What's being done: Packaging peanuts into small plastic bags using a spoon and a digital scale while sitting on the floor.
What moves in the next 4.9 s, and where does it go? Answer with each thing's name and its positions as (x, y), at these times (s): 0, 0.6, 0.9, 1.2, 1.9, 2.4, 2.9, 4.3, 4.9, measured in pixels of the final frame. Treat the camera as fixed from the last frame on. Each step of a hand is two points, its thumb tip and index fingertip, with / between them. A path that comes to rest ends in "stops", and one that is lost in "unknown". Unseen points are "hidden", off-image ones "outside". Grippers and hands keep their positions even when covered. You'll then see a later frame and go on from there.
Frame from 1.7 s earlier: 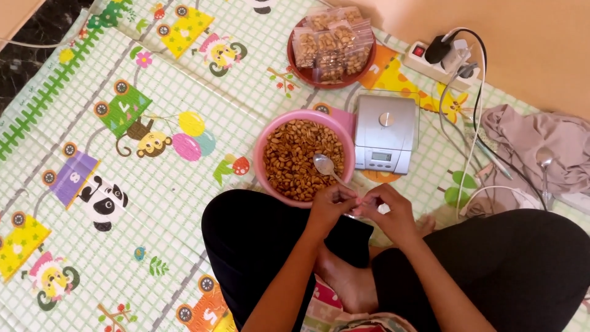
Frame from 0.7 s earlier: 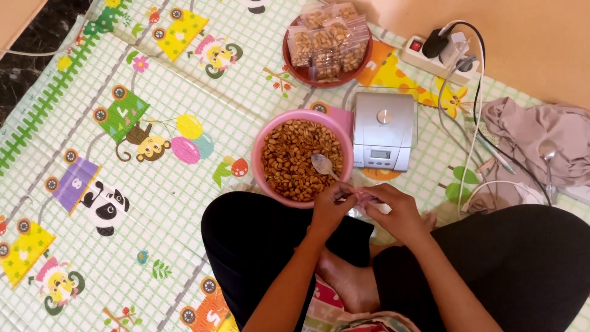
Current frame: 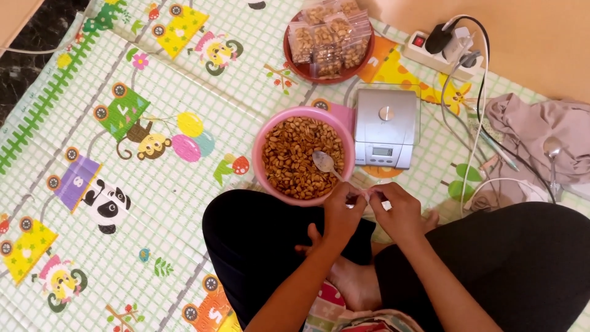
metal spoon: (335, 172) (335, 172) (335, 172) (335, 172) (335, 172) (341, 179) (344, 156) (356, 162) (348, 166)
small clear zip bag: (366, 196) (359, 195) (363, 190) (364, 194) (368, 204) (308, 165) (283, 167) (306, 167) (308, 167)
left hand: (361, 198)/(359, 196) (361, 201)/(357, 188) (359, 188)/(348, 168) (352, 188)/(347, 185) (376, 209)/(372, 192) (317, 166)/(302, 155) (298, 160)/(284, 153) (327, 170)/(310, 154) (330, 171)/(311, 154)
right hand: (373, 191)/(370, 192) (371, 194)/(364, 192) (381, 197)/(380, 189) (381, 198)/(382, 187) (371, 207)/(372, 197) (352, 208)/(352, 179) (354, 168)/(351, 161) (389, 162)/(374, 164) (376, 174)/(363, 173)

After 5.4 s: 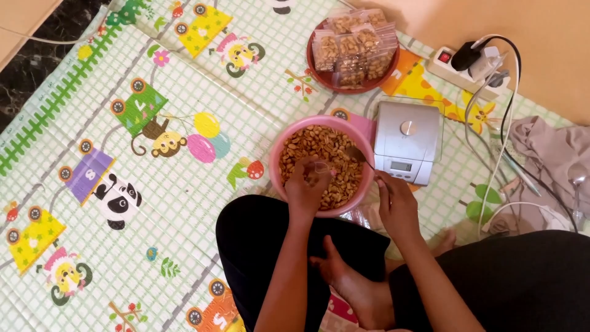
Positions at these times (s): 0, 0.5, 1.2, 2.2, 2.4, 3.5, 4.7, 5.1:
metal spoon: (369, 165) (367, 167) (370, 168) (367, 180) (370, 177) (369, 171) (380, 169) (377, 177)
small clear zip bag: (316, 174) (318, 173) (318, 174) (325, 175) (326, 174) (318, 172) (324, 174) (331, 173)
left hand: (336, 171)/(318, 157) (334, 170)/(318, 157) (334, 172)/(318, 158) (345, 178)/(329, 160) (345, 177)/(327, 158) (336, 169)/(316, 155) (338, 173)/(322, 157) (345, 180)/(328, 160)
right hand: (381, 181)/(378, 171) (388, 175)/(380, 168) (398, 174)/(387, 169) (393, 194)/(384, 188) (396, 195)/(386, 187) (388, 180)/(379, 170) (417, 173)/(402, 169) (406, 185)/(391, 179)

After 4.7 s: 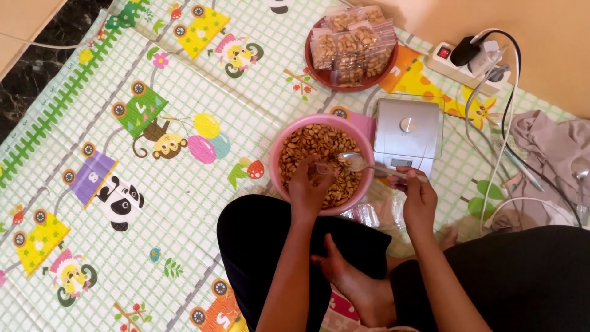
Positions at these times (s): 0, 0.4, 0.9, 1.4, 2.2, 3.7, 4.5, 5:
metal spoon: (377, 168) (372, 176) (377, 164) (363, 169) (357, 166) (369, 181) (366, 171) (346, 178)
small clear zip bag: (322, 173) (329, 172) (322, 173) (322, 173) (322, 173) (327, 173) (321, 173) (335, 184)
right hand: (414, 171)/(399, 167) (403, 183)/(388, 177) (390, 181)/(386, 169) (377, 183)/(374, 173) (357, 185)/(360, 178) (397, 195)/(386, 195) (378, 184)/(376, 178) (388, 180)/(401, 167)

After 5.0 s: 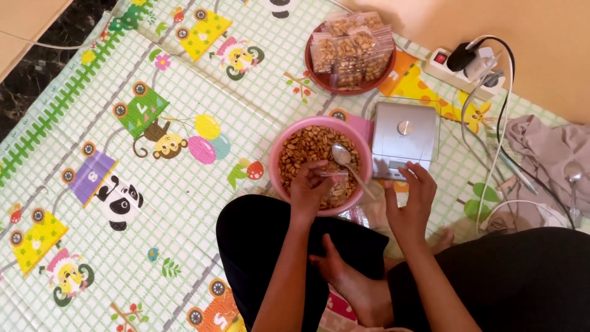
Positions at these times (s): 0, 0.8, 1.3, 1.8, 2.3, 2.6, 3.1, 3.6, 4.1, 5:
small clear zip bag: (335, 184) (385, 228) (387, 222) (384, 221) (384, 216) (384, 214) (390, 216) (387, 222) stops
left hand: (339, 179)/(328, 163) (387, 245)/(383, 218) (381, 226)/(376, 211) (391, 237)/(382, 210) (384, 226)/(378, 215) (383, 225)/(376, 218) (388, 229)/(383, 215) (388, 226)/(384, 220) (386, 224)/(384, 215) (379, 219)/(377, 218)
right hand: (387, 180)/(399, 168) (389, 233)/(394, 225) (390, 229)/(394, 212) (387, 230)/(393, 207) (391, 225)/(393, 207) (389, 225)/(391, 209) (391, 227)/(393, 208) (396, 221)/(398, 214) (396, 221)/(398, 209) (389, 226)/(392, 203)

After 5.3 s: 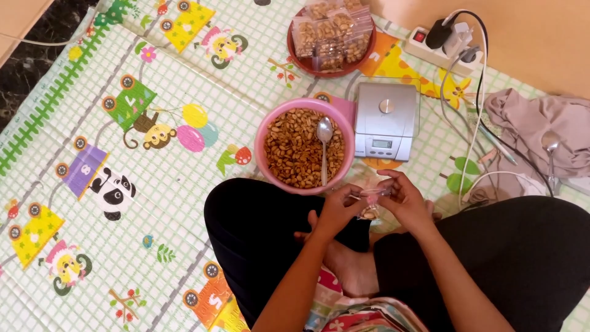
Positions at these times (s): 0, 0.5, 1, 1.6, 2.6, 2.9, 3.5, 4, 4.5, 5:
metal spoon: (324, 148) (324, 148) (324, 148) (324, 148) (336, 126) (335, 127) (336, 135) (342, 135) (365, 138) (358, 144)
small clear zip bag: (370, 203) (366, 199) (335, 194) (286, 169) (296, 169) (295, 169) (298, 167) (299, 166) (309, 172) (321, 182)
left hand: (369, 202)/(365, 196) (365, 199)/(359, 189) (339, 184)/(339, 178) (257, 153)/(292, 147) (273, 152)/(298, 142) (269, 153)/(296, 142) (275, 151)/(293, 141) (276, 150)/(291, 140) (299, 149)/(313, 155) (314, 157)/(329, 169)
right hand: (375, 200)/(379, 172) (372, 202)/(374, 178) (378, 196)/(382, 173) (319, 195)/(320, 180) (342, 134)/(336, 129) (345, 130)/(338, 126) (350, 134)/(344, 133) (360, 134)/(352, 133) (396, 124)/(380, 132) (380, 121)/(370, 133)

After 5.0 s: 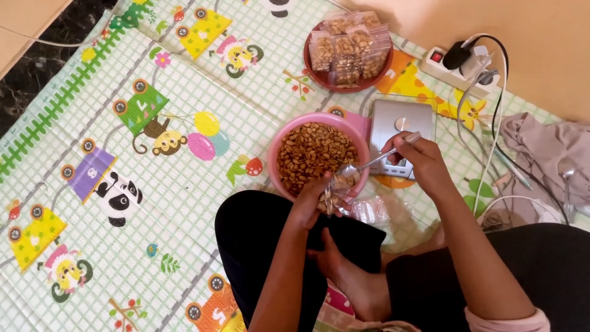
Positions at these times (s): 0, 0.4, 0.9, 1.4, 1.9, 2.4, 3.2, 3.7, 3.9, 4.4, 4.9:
metal spoon: (375, 160) (372, 159) (370, 160) (373, 155) (382, 156) (375, 153) (358, 167) stops
small clear zip bag: (334, 196) (336, 195) (334, 196) (333, 192) (338, 196) (332, 191) (350, 211) (413, 156) (415, 136) (405, 127) (405, 127)
left hand: (329, 171)/(342, 183) (325, 169)/(347, 185) (324, 170)/(346, 185) (321, 170)/(346, 182) (341, 191)/(348, 188) (331, 176)/(339, 178) (352, 194)/(361, 184) (352, 195)/(359, 190) (350, 189)/(359, 191) (349, 188)/(358, 191) (352, 194)/(356, 203)
right hand: (399, 139)/(388, 150) (390, 144)/(381, 155) (393, 144)/(382, 150) (396, 143)/(385, 149) (404, 140)/(395, 148) (405, 144)/(395, 146) (362, 209)/(361, 196) (433, 154)/(434, 151) (433, 134)/(434, 133) (449, 132)/(448, 132) (447, 160)/(449, 158)

